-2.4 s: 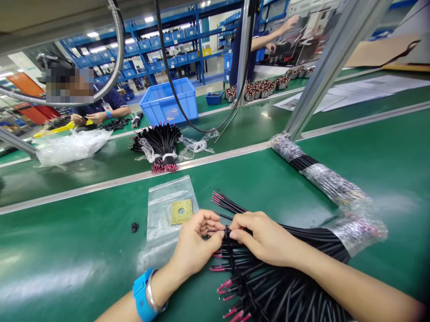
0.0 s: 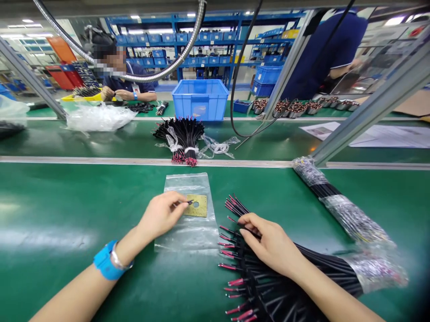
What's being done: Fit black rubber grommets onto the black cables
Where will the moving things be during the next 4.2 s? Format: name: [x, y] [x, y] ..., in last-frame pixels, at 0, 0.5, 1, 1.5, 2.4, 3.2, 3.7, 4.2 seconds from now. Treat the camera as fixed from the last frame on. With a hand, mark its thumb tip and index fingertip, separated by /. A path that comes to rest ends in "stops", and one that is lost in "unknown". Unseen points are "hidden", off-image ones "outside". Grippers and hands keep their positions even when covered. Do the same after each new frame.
bundle of black cables with red wire ends: [289, 282] [293, 286] [296, 281] [297, 284] [298, 283] [299, 283] [295, 281] [292, 273]
black rubber grommet: [189, 202] [211, 207] [236, 213] [244, 222] [251, 229] [248, 233] [245, 235] hidden
left hand: [185, 204]/[187, 203] [206, 208]/[204, 213] [234, 212]/[227, 216] [246, 234]/[239, 215] [256, 238]/[252, 229] [235, 226]/[237, 215] [232, 230]/[233, 222] [232, 241]/[241, 238]
right hand: [244, 230]/[240, 227] [248, 227]/[245, 227] [251, 225]/[249, 231] [253, 235]/[251, 232] [254, 230]/[260, 235] [251, 238]/[254, 238] [254, 240]/[251, 246] [254, 225]/[255, 222]

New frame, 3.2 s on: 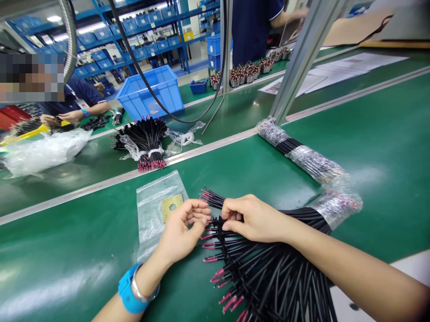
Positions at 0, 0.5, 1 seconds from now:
bundle of black cables with red wire ends: [272, 253] [269, 252] [268, 244]
left hand: [207, 220]/[208, 208] [206, 225]/[206, 215] [208, 236]/[217, 228]
right hand: [225, 226]/[227, 224] [228, 226]/[228, 232] [231, 208]/[232, 204]

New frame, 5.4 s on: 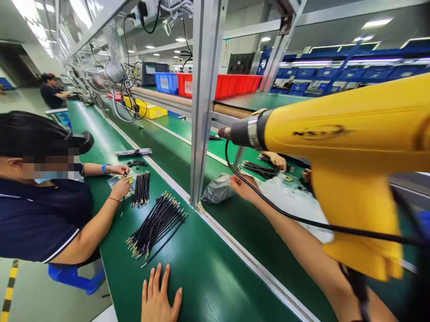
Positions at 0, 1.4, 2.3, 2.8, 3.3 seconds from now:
clear plastic bag of black grommets: [218, 189] [238, 217] [230, 220] [230, 227] hidden
right hand: [229, 182]/[230, 180] [265, 223]/[262, 220] [228, 219]/[230, 211] [229, 230]/[229, 224] unknown

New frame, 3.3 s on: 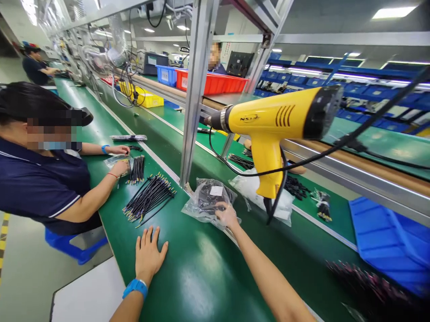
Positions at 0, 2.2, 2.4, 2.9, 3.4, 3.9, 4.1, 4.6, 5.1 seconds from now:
clear plastic bag of black grommets: hidden [226, 225] [225, 229] [219, 244] [215, 257] [210, 271] [213, 273] [216, 270] [225, 275]
left hand: [164, 242]/[158, 228] [182, 235]/[174, 226] unknown

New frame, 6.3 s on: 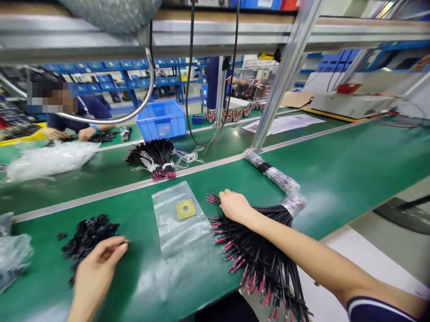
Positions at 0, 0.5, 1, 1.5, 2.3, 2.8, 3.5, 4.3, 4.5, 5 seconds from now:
bundle of black cables with red wire ends: [259, 241] [263, 235] [262, 218] [263, 216] [267, 203] [264, 204] [266, 202] [262, 211] [262, 209] [263, 206]
black rubber grommet: hidden [170, 198] [190, 206] [189, 202] [211, 199] [210, 198] [222, 204] hidden hidden hidden
right hand: [223, 204]/[221, 200] [221, 202]/[220, 204] [221, 206]/[221, 208] [221, 205]/[223, 205] [223, 205]/[226, 204] [223, 207]/[225, 207] [228, 204]/[230, 208] [227, 216]/[232, 214] [225, 205]/[224, 208] [226, 197]/[226, 200]

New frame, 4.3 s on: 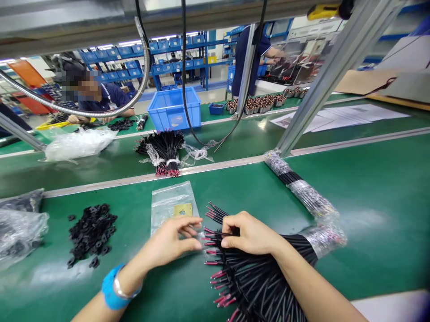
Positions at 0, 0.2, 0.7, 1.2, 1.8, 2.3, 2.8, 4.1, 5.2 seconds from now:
black rubber grommet: hidden hidden hidden [185, 212] [198, 213] [206, 209] [217, 219] [221, 237] hidden
left hand: [199, 243]/[201, 219] [135, 221]/[136, 212] [106, 218]/[103, 219] [186, 212]/[187, 213] [198, 214]/[197, 218] [205, 207]/[201, 213] [219, 224]/[213, 212] [216, 243]/[220, 236] [133, 219]/[130, 216]
right hand: [223, 238]/[230, 237] [223, 223]/[222, 225] [225, 214]/[226, 216] [224, 215]/[223, 219] [224, 220]/[223, 221] [224, 220]/[223, 223] [227, 224]/[229, 227] [224, 226]/[225, 232] [223, 219]/[219, 216]

